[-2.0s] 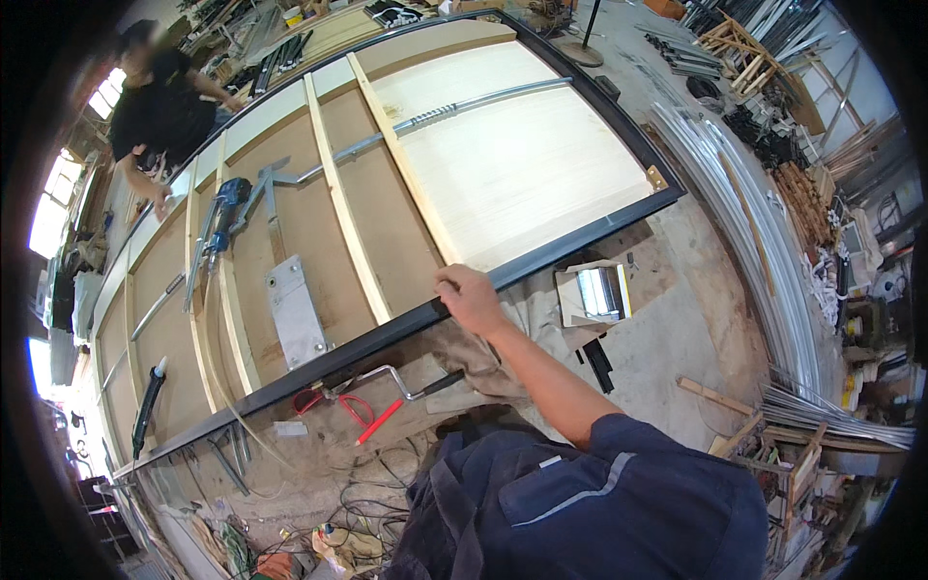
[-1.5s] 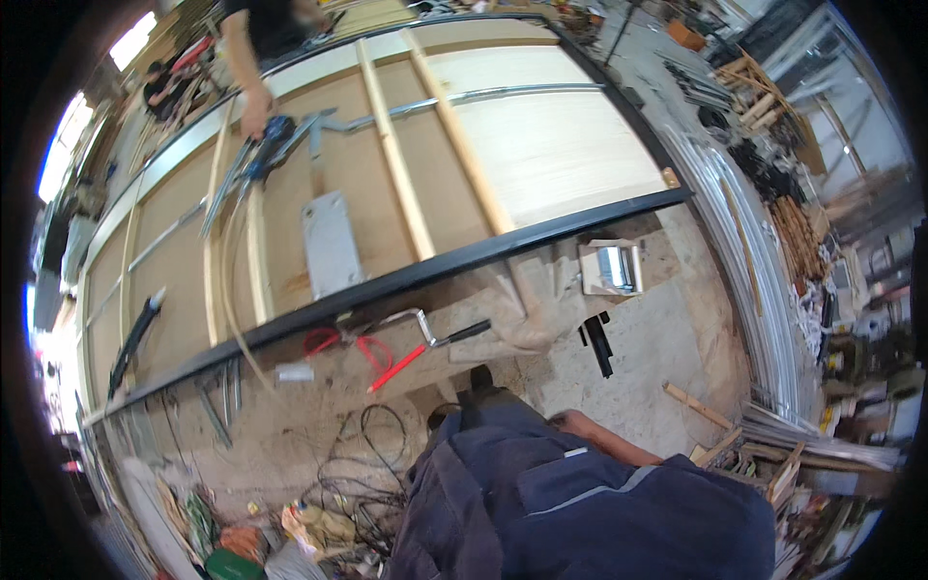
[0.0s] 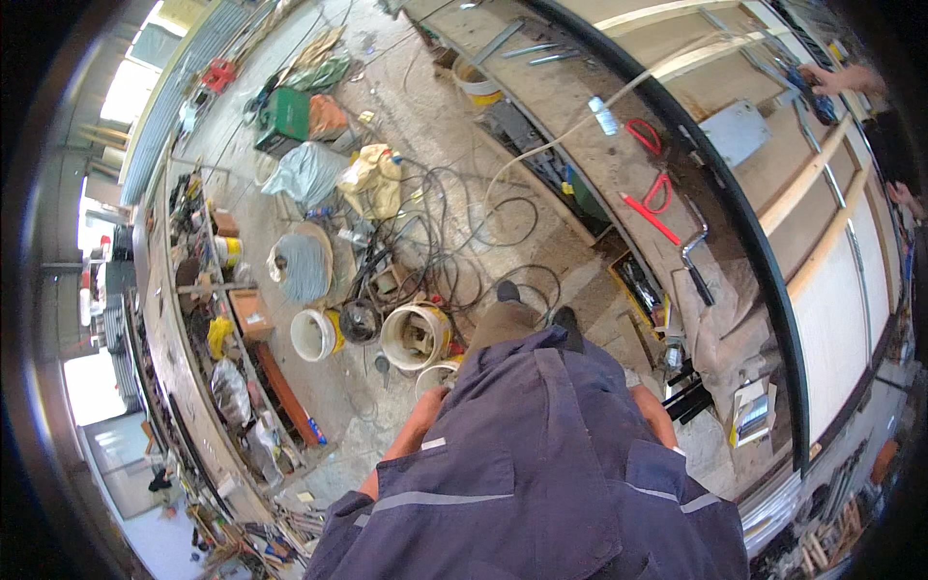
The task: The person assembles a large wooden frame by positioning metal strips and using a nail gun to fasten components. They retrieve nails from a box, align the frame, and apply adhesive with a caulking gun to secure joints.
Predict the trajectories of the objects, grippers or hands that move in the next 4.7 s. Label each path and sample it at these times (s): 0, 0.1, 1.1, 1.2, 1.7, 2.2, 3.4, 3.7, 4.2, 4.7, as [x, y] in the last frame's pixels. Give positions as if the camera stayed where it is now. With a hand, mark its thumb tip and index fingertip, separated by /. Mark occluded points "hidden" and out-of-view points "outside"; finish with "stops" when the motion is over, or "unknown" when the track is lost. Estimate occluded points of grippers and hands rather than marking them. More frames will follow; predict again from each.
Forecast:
left hand: [453, 398]/[451, 395] [453, 398]/[451, 395] [394, 365]/[395, 362] [395, 366]/[397, 364] [385, 311]/[389, 312] [342, 160]/[346, 168] [336, 114]/[335, 121] [338, 84]/[337, 92] [339, 60]/[339, 67] [339, 57]/[340, 64]
right hand: [616, 404]/[621, 400] [616, 403]/[621, 398] [557, 319]/[557, 312] [552, 309]/[551, 302] [513, 224]/[515, 226] [428, 73]/[435, 79] outside outside outside outside

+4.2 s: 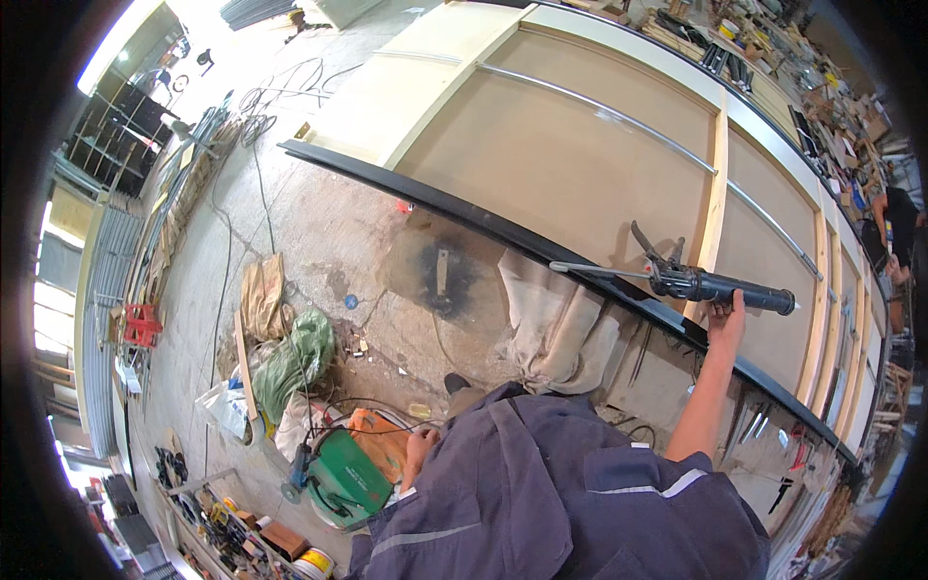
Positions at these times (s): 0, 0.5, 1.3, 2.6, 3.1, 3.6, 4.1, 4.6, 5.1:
left hand: [434, 431]/[432, 432] [430, 427]/[432, 429] [389, 416]/[392, 419] [278, 316]/[280, 323] [247, 201]/[249, 208] [240, 199]/[242, 205] [248, 157]/[249, 164] [268, 85]/[269, 89] [266, 97]/[266, 102]
right hand: [738, 290]/[730, 290] [744, 292]/[732, 289] [546, 257]/[543, 247] [256, 201]/[261, 200] [271, 149]/[278, 151] [329, 138]/[331, 141] [305, 88]/[310, 90] [305, 87]/[306, 89] [305, 71]/[308, 75]

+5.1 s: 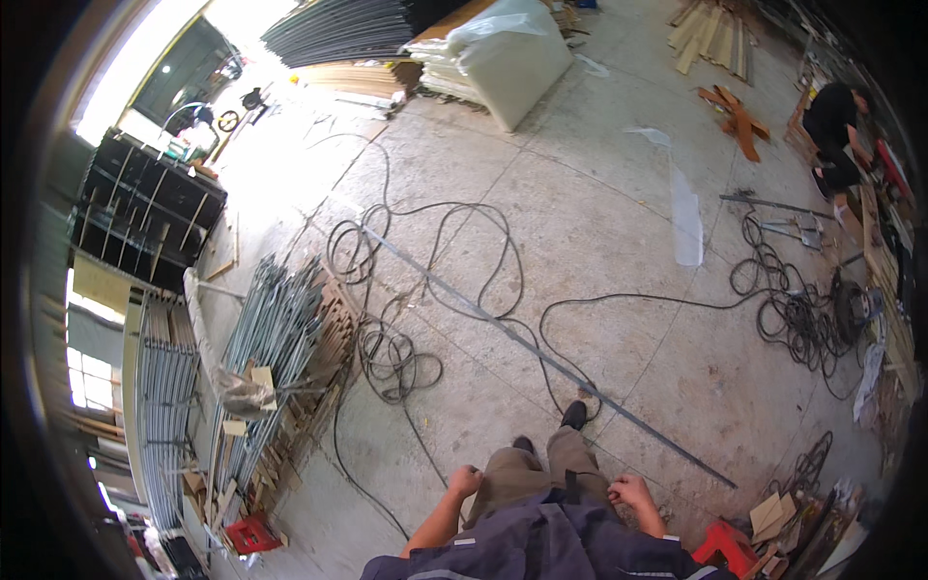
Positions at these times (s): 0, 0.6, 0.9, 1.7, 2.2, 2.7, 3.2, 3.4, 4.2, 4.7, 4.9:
long flat gray metal strip: [508, 331] [508, 331] [508, 331] [508, 331] [508, 331] [536, 369] [542, 369] [548, 368] [558, 415] [607, 446] [627, 468]
left hand: [481, 473]/[478, 473] [533, 374]/[527, 376] [520, 357]/[515, 358] [520, 353]/[522, 348] [514, 361]/[513, 357] [515, 356]/[520, 351] [519, 355]/[526, 353] [522, 354]/[526, 350] [442, 346]/[441, 340] [497, 417]/[494, 403] [523, 453]/[518, 436]
right hand: [610, 488]/[609, 483] [560, 493]/[558, 492] [554, 490]/[553, 489] [625, 458]/[619, 460] [611, 466]/[605, 466] [611, 469]/[604, 469] [603, 467]/[596, 468] [597, 463]/[587, 466] [539, 423]/[545, 404] [548, 490]/[563, 479] [527, 545]/[536, 542]

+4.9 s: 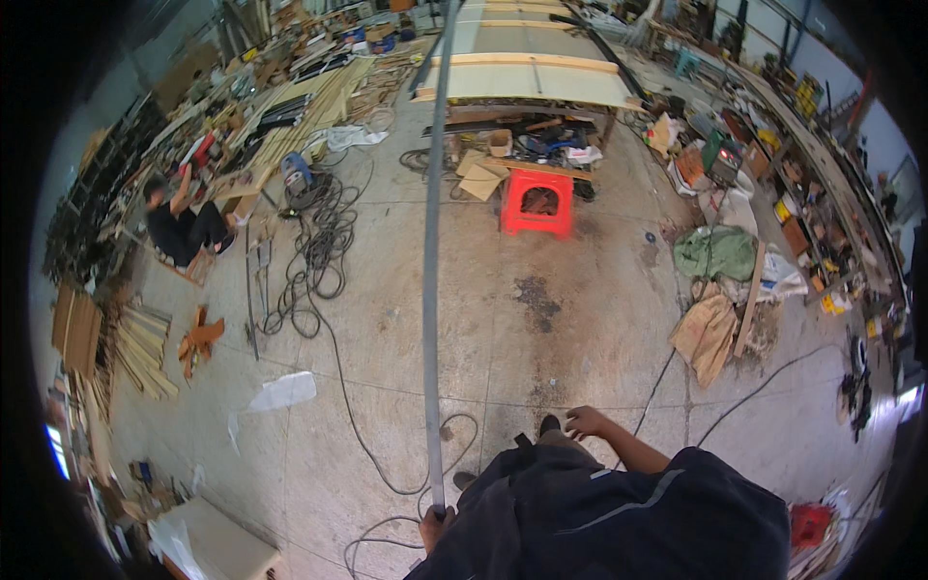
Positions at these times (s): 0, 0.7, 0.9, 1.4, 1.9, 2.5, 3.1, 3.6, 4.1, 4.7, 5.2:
long flat gray metal strip: [432, 413] [526, 289] [549, 250] [576, 157] [592, 106] [573, 62] [578, 44] [550, 31] [543, 33] stops
left hand: [453, 505]/[445, 513] [545, 360]/[537, 376] [570, 306]/[563, 322] [605, 201]/[604, 213] [620, 127]/[616, 141] [593, 73]/[592, 84] [595, 51]/[593, 59] [566, 35]/[560, 44] [558, 34]/[547, 35] [649, 55]/[646, 58] [655, 56]/[653, 59]
right hand: [568, 428]/[567, 417] [662, 391]/[659, 388] [689, 377]/[685, 377] [718, 345]/[716, 348] [738, 219]/[736, 222] [719, 196]/[720, 199] [706, 138]/[704, 142] [702, 143]/[701, 144] [699, 134]/[698, 136] [697, 112]/[697, 113] [689, 108]/[689, 110]

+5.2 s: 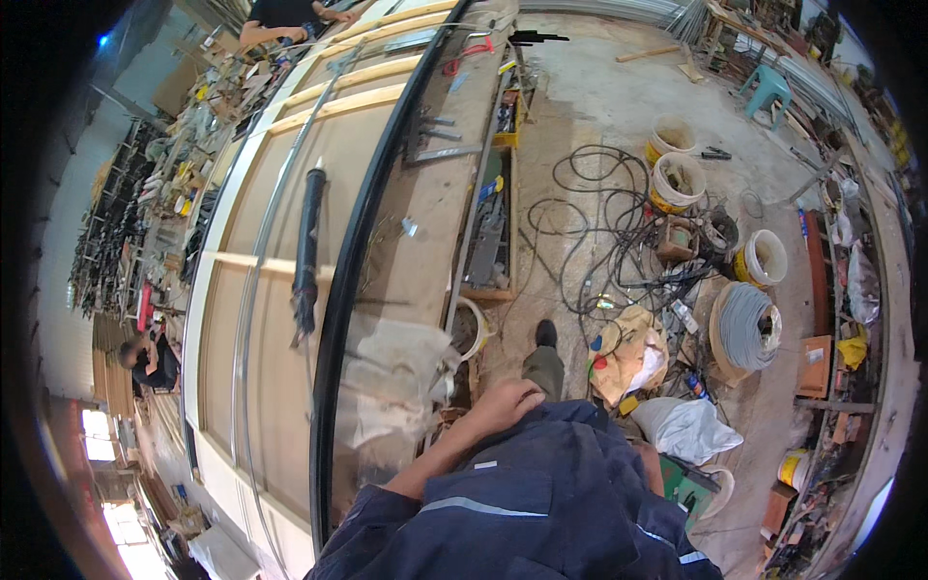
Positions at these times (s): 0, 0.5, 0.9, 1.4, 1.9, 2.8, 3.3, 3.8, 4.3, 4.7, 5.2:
long flat gray metal strip: [242, 341] [242, 341] [242, 341] [242, 341] [242, 341] [242, 341] [273, 321] [270, 319] [273, 322] [285, 281] [297, 257]
left hand: [537, 400]/[535, 397] [528, 248]/[528, 251] [450, 251]/[452, 259] [280, 344]/[295, 340] [248, 380]/[258, 377] [279, 457]/[295, 465] [270, 446]/[278, 440] [266, 453]/[271, 448] [264, 441]/[269, 435] [262, 450]/[267, 443] [264, 336]/[272, 332]
right hand: [632, 446]/[630, 450] [644, 320]/[642, 325] [598, 174]/[601, 181] [426, 133]/[423, 138] [365, 136]/[364, 138] [302, 167]/[305, 174] [297, 173]/[298, 182] [280, 173]/[280, 179] [284, 168]/[284, 173] [310, 106]/[310, 109] [315, 138]/[322, 143]

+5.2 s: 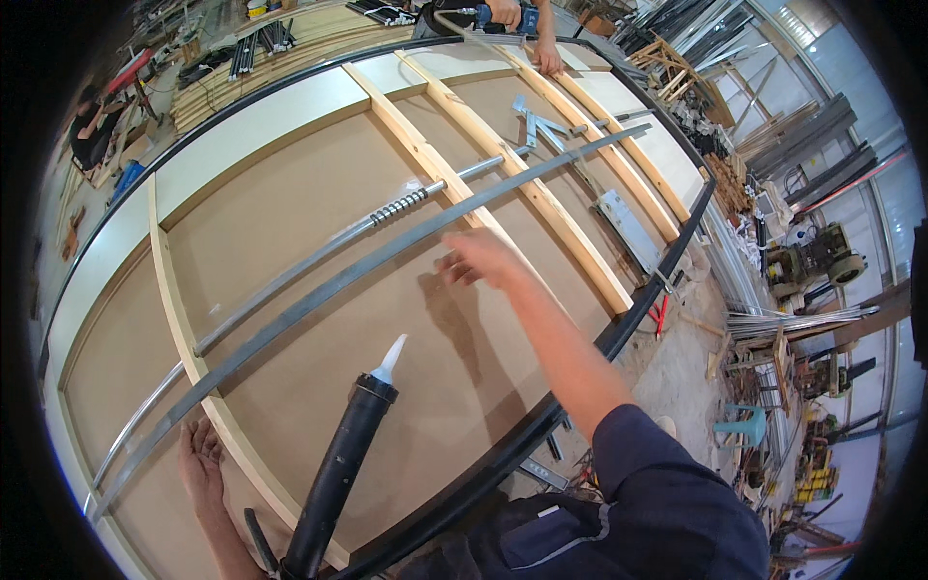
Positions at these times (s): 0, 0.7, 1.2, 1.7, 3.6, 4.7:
long flat gray metal strip: [276, 328] [239, 352] [232, 328] [245, 312] [230, 319] [238, 314]
left hand: [180, 428]/[192, 421] [144, 421]/[158, 423] [145, 418]/[152, 423] [135, 423]/[147, 419] [130, 410]/[141, 408] [143, 436]/[138, 429]
right hand: [447, 236]/[446, 250] [438, 211]/[433, 214] [411, 213]/[402, 221] [439, 188]/[432, 195] [457, 173]/[452, 176] [395, 221]/[391, 234]

